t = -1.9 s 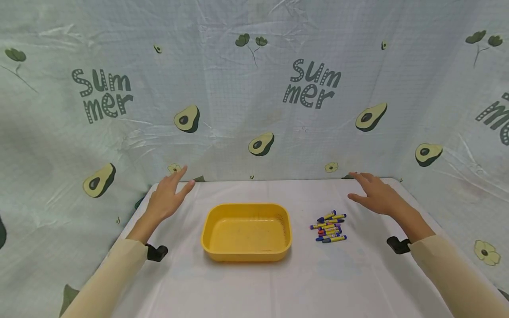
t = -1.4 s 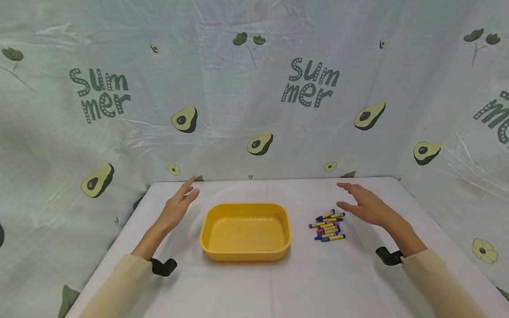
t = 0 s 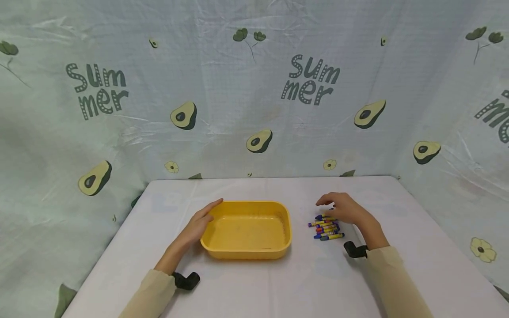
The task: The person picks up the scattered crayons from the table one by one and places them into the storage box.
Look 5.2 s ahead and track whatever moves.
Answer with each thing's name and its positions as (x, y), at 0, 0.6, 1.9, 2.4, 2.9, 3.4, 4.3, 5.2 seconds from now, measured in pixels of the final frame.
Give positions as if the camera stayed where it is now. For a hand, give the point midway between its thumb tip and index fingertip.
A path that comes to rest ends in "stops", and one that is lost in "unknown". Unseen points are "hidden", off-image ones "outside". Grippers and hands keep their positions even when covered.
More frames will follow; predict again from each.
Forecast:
blue crayon with yellow wrapper: hidden (325, 212) (317, 205) (311, 203) (305, 206) (298, 201) (252, 203) (235, 225)
right hand: (317, 209) (317, 215) (309, 204) (304, 203) (298, 205) (289, 199) (243, 203) (226, 225)

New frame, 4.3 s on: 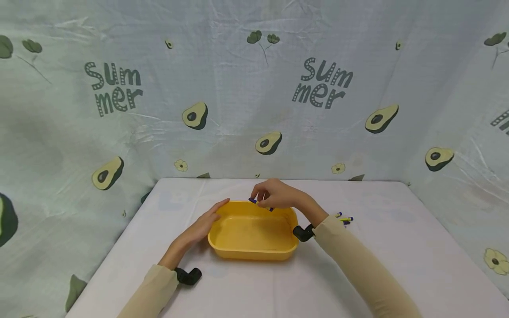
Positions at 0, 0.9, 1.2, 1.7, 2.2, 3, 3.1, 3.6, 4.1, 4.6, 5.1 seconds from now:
blue crayon with yellow wrapper: (261, 204) (243, 225) (242, 228) stops
right hand: (252, 204) (234, 224) (234, 229) (234, 229) (233, 229) (238, 220) (241, 218) (271, 207) (307, 208) (322, 213) (325, 219)

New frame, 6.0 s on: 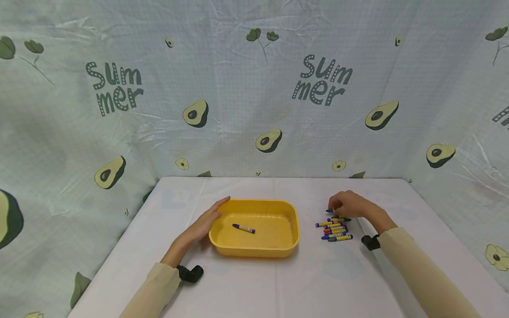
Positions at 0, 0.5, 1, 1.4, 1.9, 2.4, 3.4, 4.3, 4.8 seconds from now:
blue crayon with yellow wrapper: (336, 212) (334, 209) (327, 206) (318, 203) (297, 198) (269, 205) (250, 216) (249, 224) (249, 226)
right hand: (328, 212) (326, 209) (317, 205) (307, 202) (286, 198) (258, 202) (239, 215) (240, 222) (241, 220)

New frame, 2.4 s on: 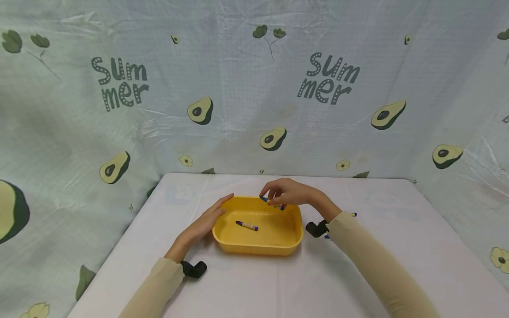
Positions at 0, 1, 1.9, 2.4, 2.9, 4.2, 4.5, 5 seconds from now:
blue crayon with yellow wrapper: (273, 203) (253, 214) (252, 222) stops
right hand: (262, 201) (242, 213) (244, 220) (245, 218) (252, 209) (334, 210) (336, 206) (336, 213)

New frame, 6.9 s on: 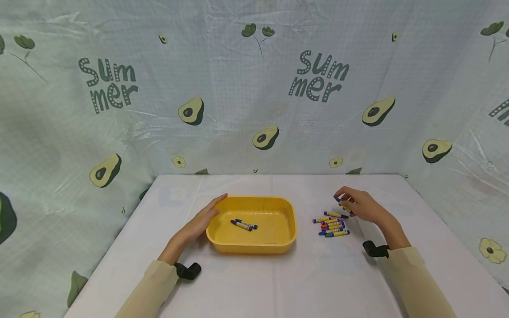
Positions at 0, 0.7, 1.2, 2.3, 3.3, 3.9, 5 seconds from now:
blue crayon with yellow wrapper: (344, 206) (339, 203) (334, 203) (293, 196) (252, 212) stops
right hand: (333, 201) (329, 199) (324, 200) (283, 194) (240, 211) (238, 217) (246, 211)

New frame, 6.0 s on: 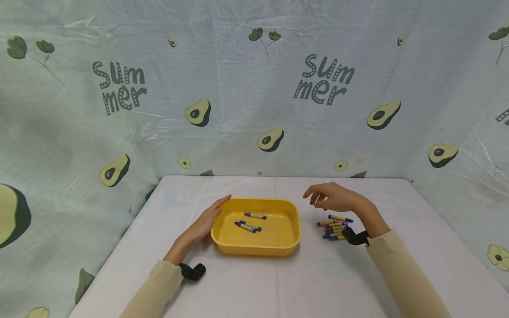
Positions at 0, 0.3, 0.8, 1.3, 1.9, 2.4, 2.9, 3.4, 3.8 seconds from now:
right hand: (305, 203) (320, 206) (330, 208) (331, 212) (331, 214) (332, 218) (333, 214) (332, 207) (333, 205)

